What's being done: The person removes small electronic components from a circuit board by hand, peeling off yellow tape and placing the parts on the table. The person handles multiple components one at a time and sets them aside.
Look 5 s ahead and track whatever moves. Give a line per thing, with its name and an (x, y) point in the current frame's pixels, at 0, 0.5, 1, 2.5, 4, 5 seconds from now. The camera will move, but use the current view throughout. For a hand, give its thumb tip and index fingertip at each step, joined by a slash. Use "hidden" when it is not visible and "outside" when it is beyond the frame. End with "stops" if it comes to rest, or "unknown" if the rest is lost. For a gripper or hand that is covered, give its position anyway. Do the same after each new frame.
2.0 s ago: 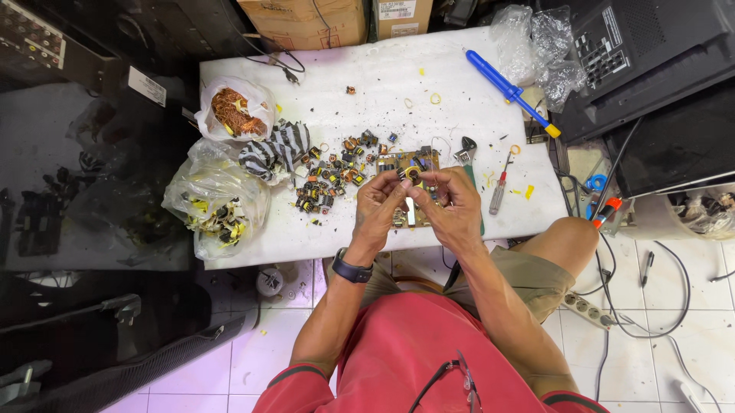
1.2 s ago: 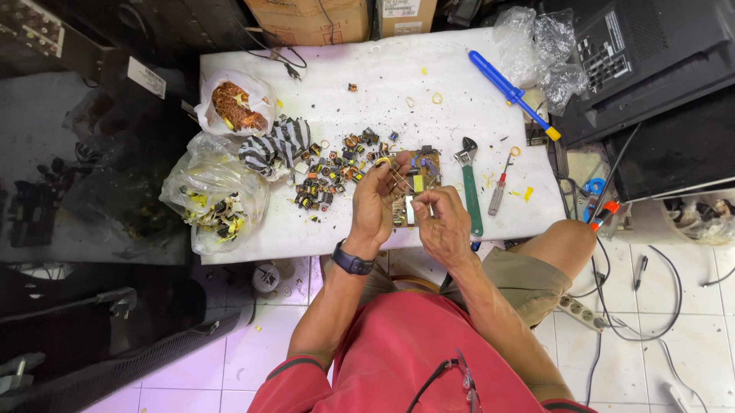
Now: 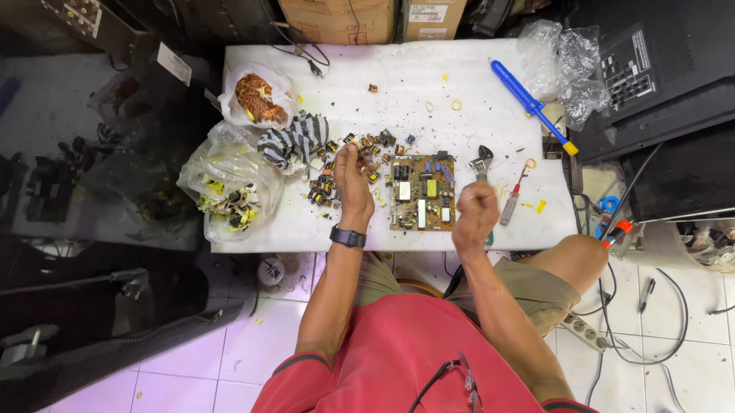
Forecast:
small transformer with yellow tape: (350, 142) (347, 152) (359, 157) (403, 169) (420, 186) (428, 178)
left hand: (352, 148)/(356, 149) (344, 150)/(353, 148) (362, 161)/(367, 159) (401, 173)/(407, 177) (417, 185)/(425, 190) (424, 178)/(435, 178)
right hand: (468, 193)/(464, 198) (441, 195)/(453, 208) (448, 167)/(453, 176) (429, 187)/(457, 153) (458, 171)/(454, 175) (439, 182)/(443, 162)

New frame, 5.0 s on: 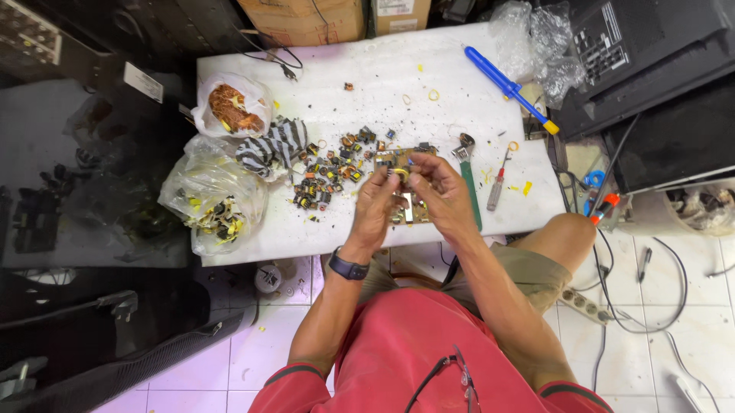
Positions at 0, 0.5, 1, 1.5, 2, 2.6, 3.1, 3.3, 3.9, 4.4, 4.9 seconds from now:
small transformer with yellow tape: (400, 173) (375, 173) (380, 178) (390, 173) (394, 176) (395, 173) (403, 178) (405, 179) (412, 190) (412, 188) (423, 194)
small metal razor blade: hidden hidden hidden hidden (463, 139) (441, 157) (411, 175) (414, 178) hidden hidden hidden
left hand: (396, 174)/(407, 173) (370, 175)/(372, 162) (373, 182)/(373, 170) (387, 179)/(381, 173) (391, 182)/(386, 177) (393, 181)/(389, 173) (397, 189)/(395, 181) (399, 193)/(398, 184) (408, 199)/(406, 191) (407, 203)/(404, 195) (420, 207)/(415, 201)
right hand: (411, 176)/(414, 155) (472, 191)/(474, 186) (433, 163)/(435, 160) (447, 160)/(448, 154) (463, 154)/(463, 144) (450, 158)/(436, 155) (411, 188)/(414, 186) (410, 194)/(412, 191) (420, 199)/(417, 196) (422, 198)/(417, 194) (439, 199)/(440, 192)

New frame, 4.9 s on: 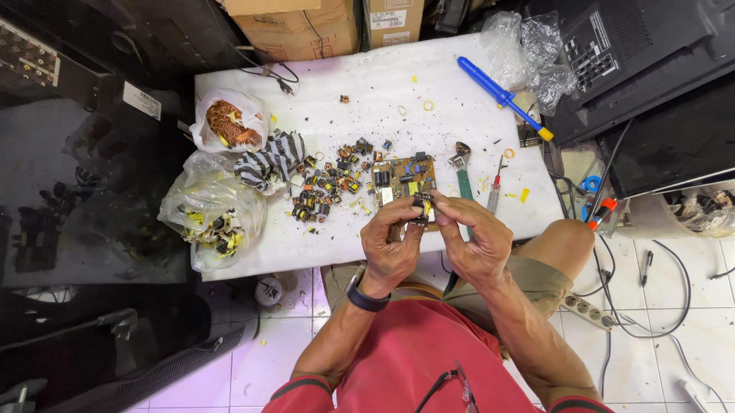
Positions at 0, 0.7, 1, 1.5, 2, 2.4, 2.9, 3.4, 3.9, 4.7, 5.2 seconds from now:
small transformer with yellow tape: (423, 208) (423, 205) (426, 203) (423, 201) (429, 199) (411, 194) (410, 190) (419, 204) (421, 208) (416, 198) (415, 194)
small metal razor blade: hidden hidden hidden hidden hidden (449, 182) (435, 190) (428, 194) (430, 196) (443, 197) (434, 201)
left hand: (419, 221)/(415, 215) (422, 217)/(419, 212) (423, 214)/(420, 208) (419, 211)/(418, 206) (425, 208)/(426, 202) (406, 198)/(404, 191) (406, 196)/(401, 189) (413, 207)/(410, 200) (415, 214)/(415, 204) (410, 206)/(414, 190) (405, 199)/(413, 187)
right hand: (439, 213)/(439, 206) (438, 213)/(432, 208) (439, 204)/(439, 197) (436, 200)/(428, 193) (440, 193)/(438, 189) (459, 180)/(454, 178) (442, 199)/(454, 182) (433, 201)/(436, 193) (437, 207)/(437, 193) (451, 206)/(450, 187) (429, 207)/(438, 193)

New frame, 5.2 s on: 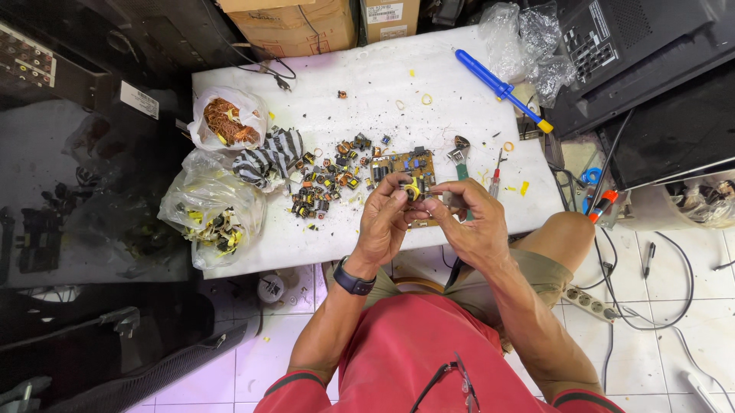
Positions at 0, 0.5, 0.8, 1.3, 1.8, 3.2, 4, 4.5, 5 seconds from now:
small transformer with yellow tape: (412, 188) (415, 196) (419, 200) (417, 190) (420, 190) (430, 206) (431, 208) (434, 201) (420, 194)
small metal razor blade: (431, 195) (431, 196) (432, 197) (430, 195) (431, 190) hidden hidden hidden (454, 174)
left hand: (402, 193)/(411, 181) (408, 194)/(411, 190) (409, 196)/(417, 190) (410, 196)/(408, 191) (417, 197)/(411, 191) (431, 213)/(423, 203) (429, 212)/(422, 204) (434, 208)/(424, 200) (417, 194)/(417, 187)
right hand: (426, 201)/(435, 187) (424, 201)/(427, 188) (431, 198)/(431, 194) (439, 199)/(439, 189) (438, 198)/(442, 193) (443, 208)/(443, 200) (441, 216)/(439, 216) (446, 204)/(444, 200) (451, 183)/(438, 177)

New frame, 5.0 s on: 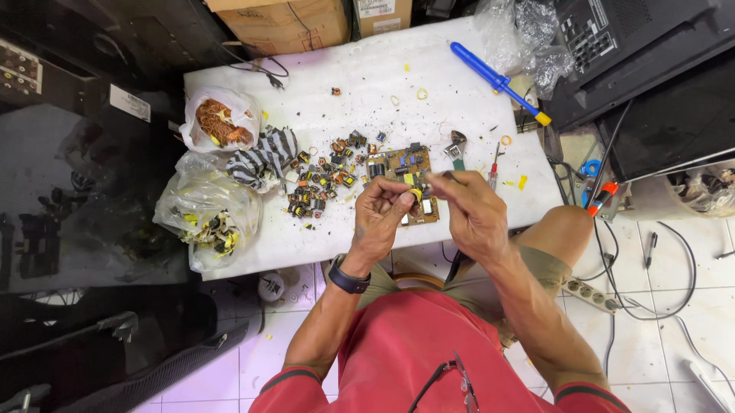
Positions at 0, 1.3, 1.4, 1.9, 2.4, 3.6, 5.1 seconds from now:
small metal razor blade: (446, 176) hidden hidden hidden hidden hidden (433, 197)
right hand: (443, 185)/(429, 179) (421, 211)/(424, 201) (420, 208)/(425, 199) (413, 209)/(426, 201) (431, 188)/(437, 174) (449, 174)/(443, 168) (434, 202)/(440, 196)

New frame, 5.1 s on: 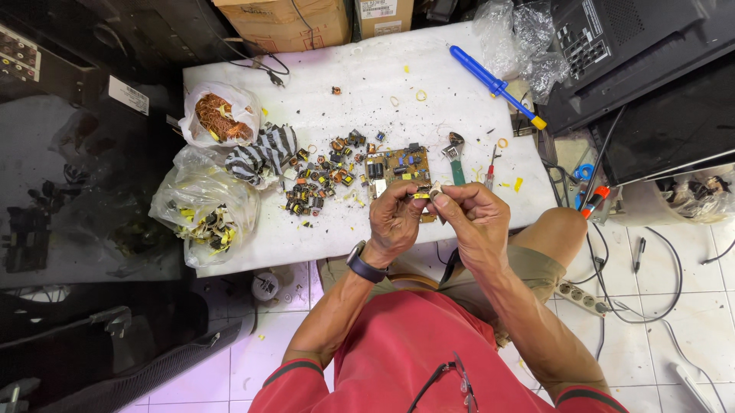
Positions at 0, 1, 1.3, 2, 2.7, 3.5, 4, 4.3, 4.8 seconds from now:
right hand: (436, 197)/(442, 191) (442, 198)/(448, 188) (441, 196)/(443, 188) (441, 196)/(443, 185) (436, 194)/(445, 179) (440, 190)/(434, 184) (448, 185)/(447, 181) (442, 191)/(429, 184) (444, 195)/(430, 191)

